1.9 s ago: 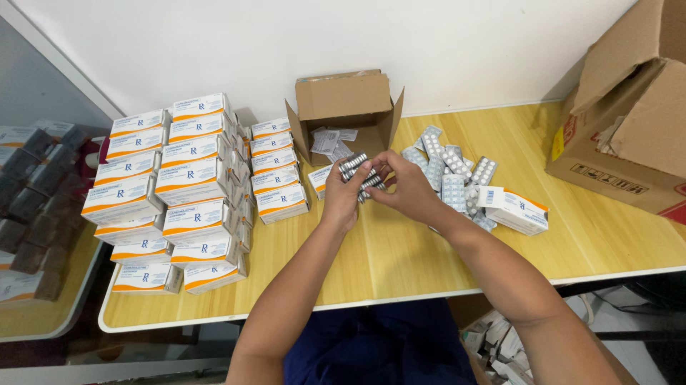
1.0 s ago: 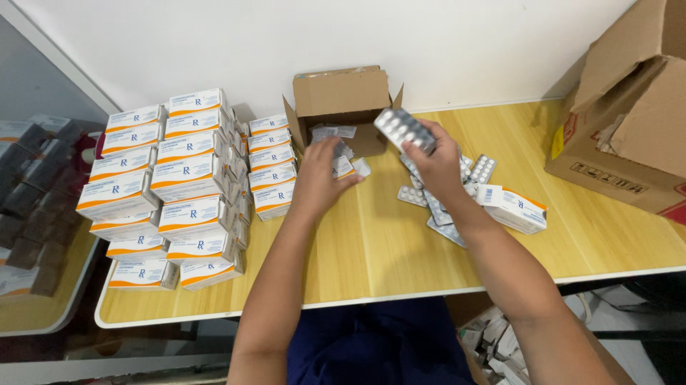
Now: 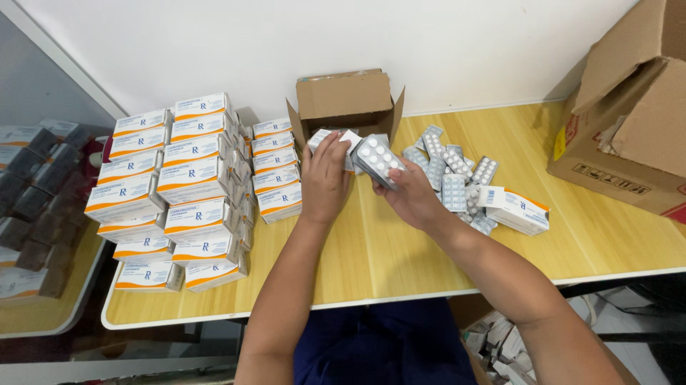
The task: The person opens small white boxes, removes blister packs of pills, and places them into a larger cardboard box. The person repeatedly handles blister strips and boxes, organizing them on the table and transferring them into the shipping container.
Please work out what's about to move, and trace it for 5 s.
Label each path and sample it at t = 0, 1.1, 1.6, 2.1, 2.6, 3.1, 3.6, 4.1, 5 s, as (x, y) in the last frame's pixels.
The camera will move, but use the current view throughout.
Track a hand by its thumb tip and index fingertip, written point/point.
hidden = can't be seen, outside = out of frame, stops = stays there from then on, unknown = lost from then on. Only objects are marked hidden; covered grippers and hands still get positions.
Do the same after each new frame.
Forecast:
white and orange medicine box: (333, 147) (328, 147) (329, 151) (331, 148) (333, 149) (370, 159) (359, 162) (369, 168) (371, 164)
stack of silver blister packs: (378, 160) (369, 163) (370, 164) (368, 167) (378, 169) (373, 159) (361, 161) (371, 162) (373, 168)
left hand: (349, 165)/(346, 143) (342, 164)/(340, 140) (342, 169)/(346, 142) (342, 168)/(345, 143) (348, 167)/(357, 154) (378, 177)/(357, 149) (379, 175)/(348, 159) (387, 188)/(357, 160) (374, 178)/(367, 154)
right hand: (395, 170)/(377, 162) (378, 173)/(369, 154) (379, 170)/(365, 149) (385, 176)/(365, 158) (372, 171)/(370, 159) (407, 145)/(393, 146) (373, 177)/(388, 142) (382, 174)/(390, 140) (385, 165)/(390, 158)

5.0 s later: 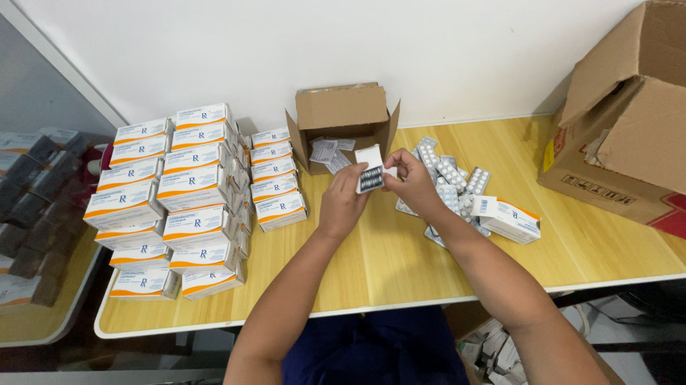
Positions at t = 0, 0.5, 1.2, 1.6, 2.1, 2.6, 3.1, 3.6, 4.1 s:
white and orange medicine box: (369, 174) (362, 178) (373, 179) (372, 179) (369, 183) (369, 184) stops
left hand: (372, 188)/(365, 165) (370, 196)/(354, 160) (369, 201)/(368, 168) (370, 200)/(368, 169) (375, 200)/(367, 172) (365, 190)/(371, 172) (363, 190)/(369, 174) (369, 191)/(369, 174) (372, 183)/(347, 167)
right hand: (382, 176)/(387, 169) (372, 197)/(375, 165) (384, 178)/(381, 165) (384, 180)/(382, 169) (379, 186)/(378, 176) (378, 186)/(378, 175) (377, 186)/(377, 177) (374, 186)/(377, 177) (381, 171)/(382, 161)

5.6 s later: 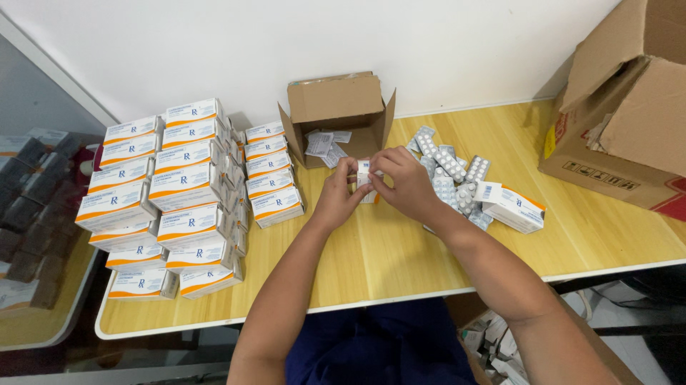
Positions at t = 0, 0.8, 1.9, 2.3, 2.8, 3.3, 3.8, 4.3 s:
white and orange medicine box: (367, 182) (350, 211) (281, 228) stops
white and orange medicine box: (514, 209) (514, 209) (514, 209) (516, 176) (379, 183) (391, 192) (375, 181) (352, 164)
left hand: (372, 185)/(357, 167) (338, 234)/(346, 197) (465, 240)/(459, 189) (468, 229)/(455, 171) (379, 199)/(385, 168) (385, 212)/(391, 201) (374, 207)/(377, 181) (346, 178)/(351, 148)
right hand: (370, 177)/(375, 172) (358, 184)/(356, 171) (490, 191)/(500, 160) (503, 198)/(508, 165) (395, 169)/(389, 157) (335, 167)/(336, 145) (351, 139)/(351, 139) (402, 147)/(397, 150)

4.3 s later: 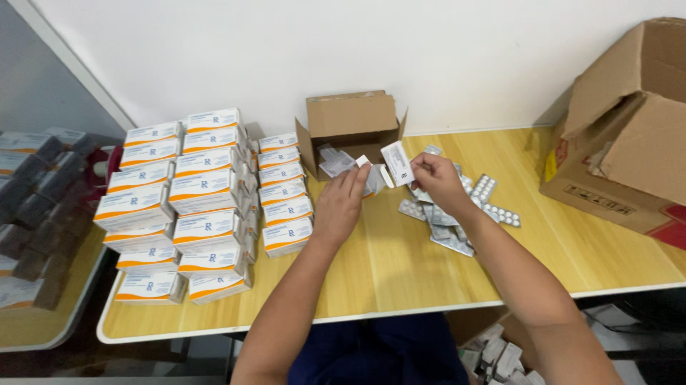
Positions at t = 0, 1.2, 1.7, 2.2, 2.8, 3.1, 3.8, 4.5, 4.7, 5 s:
white and orange medicine box: (364, 178) (369, 171) (378, 178) (363, 190) (343, 193) stops
folded paper leaflet: (398, 164) (383, 199) (388, 198) hidden hidden hidden hidden hidden hidden hidden
stack of silver blister packs: hidden hidden hidden hidden (367, 198) (353, 190) (359, 208) (369, 200) (364, 202) (362, 209)
silver blister pack: hidden hidden hidden hidden hidden hidden (409, 209) (408, 216) (406, 216) (378, 260)
left hand: (357, 192)/(364, 163) (366, 191)/(374, 171) (373, 195)/(387, 179) (360, 206)/(366, 172) (368, 190)/(383, 190) (361, 196)/(358, 174) (359, 187)/(361, 188) (388, 194)/(383, 185) (376, 193)/(371, 177) (367, 186)/(370, 193)
right hand: (411, 165)/(406, 168) (395, 199)/(396, 206) (393, 201)/(403, 191) (431, 197)/(433, 185) (391, 220)/(388, 210) (407, 199)/(415, 181) (407, 222)/(417, 204) (400, 190)/(397, 190) (415, 231)/(408, 198) (401, 224)/(392, 201)

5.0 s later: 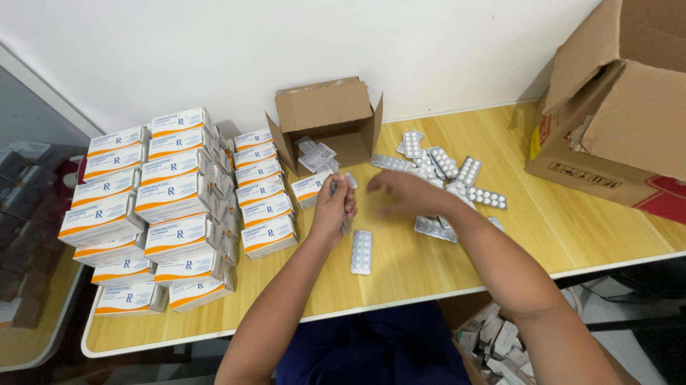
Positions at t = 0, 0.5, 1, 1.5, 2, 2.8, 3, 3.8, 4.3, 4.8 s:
silver blister pack: (361, 251) (365, 178) hidden hidden hidden hidden hidden hidden hidden hidden
left hand: (344, 176)/(348, 183) (318, 170)/(331, 171) (341, 176)/(335, 171) (341, 183)/(338, 172) (347, 179)/(341, 173) (345, 177)/(341, 173) (343, 175)/(341, 172) (344, 175)/(349, 172) (340, 179)/(328, 167) (359, 183)/(342, 163)
right hand: (382, 213)/(371, 190) (370, 180)/(366, 184) (393, 171)/(397, 156) (380, 178)/(382, 170) (443, 160)/(462, 147) (381, 187)/(378, 171) (416, 172)/(420, 164) (391, 159)/(402, 161) (397, 176)/(403, 165) (372, 194)/(369, 195)

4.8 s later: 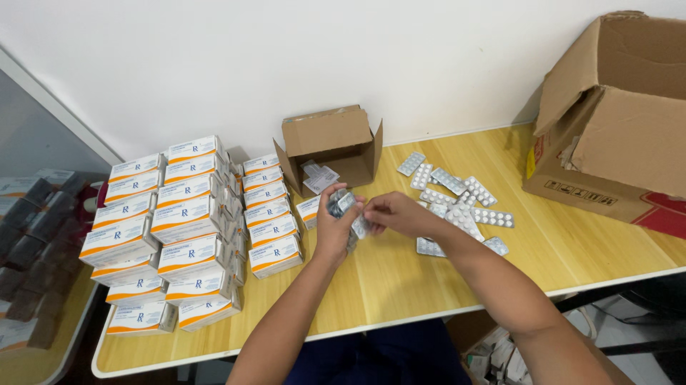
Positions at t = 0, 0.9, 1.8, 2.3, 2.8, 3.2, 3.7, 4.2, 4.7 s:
stack of silver blister packs: (347, 214) (343, 217) (337, 215) (347, 221) (354, 227) (356, 225) (359, 227) (365, 221) (359, 219)
left hand: (359, 204)/(343, 185) (355, 198)/(343, 191) (342, 195)/(336, 185) (355, 199)/(351, 189) (365, 212)/(360, 198) (363, 210)/(360, 197) (361, 205)/(359, 194) (361, 208)/(369, 203) (366, 213)/(366, 206)
right hand: (373, 214)/(370, 214) (450, 184)/(462, 176) (403, 189)/(406, 169) (395, 182)/(389, 179) (367, 229)/(353, 184) (354, 252)/(346, 194) (356, 261)/(343, 198) (359, 246)/(348, 195) (363, 254)/(342, 194)

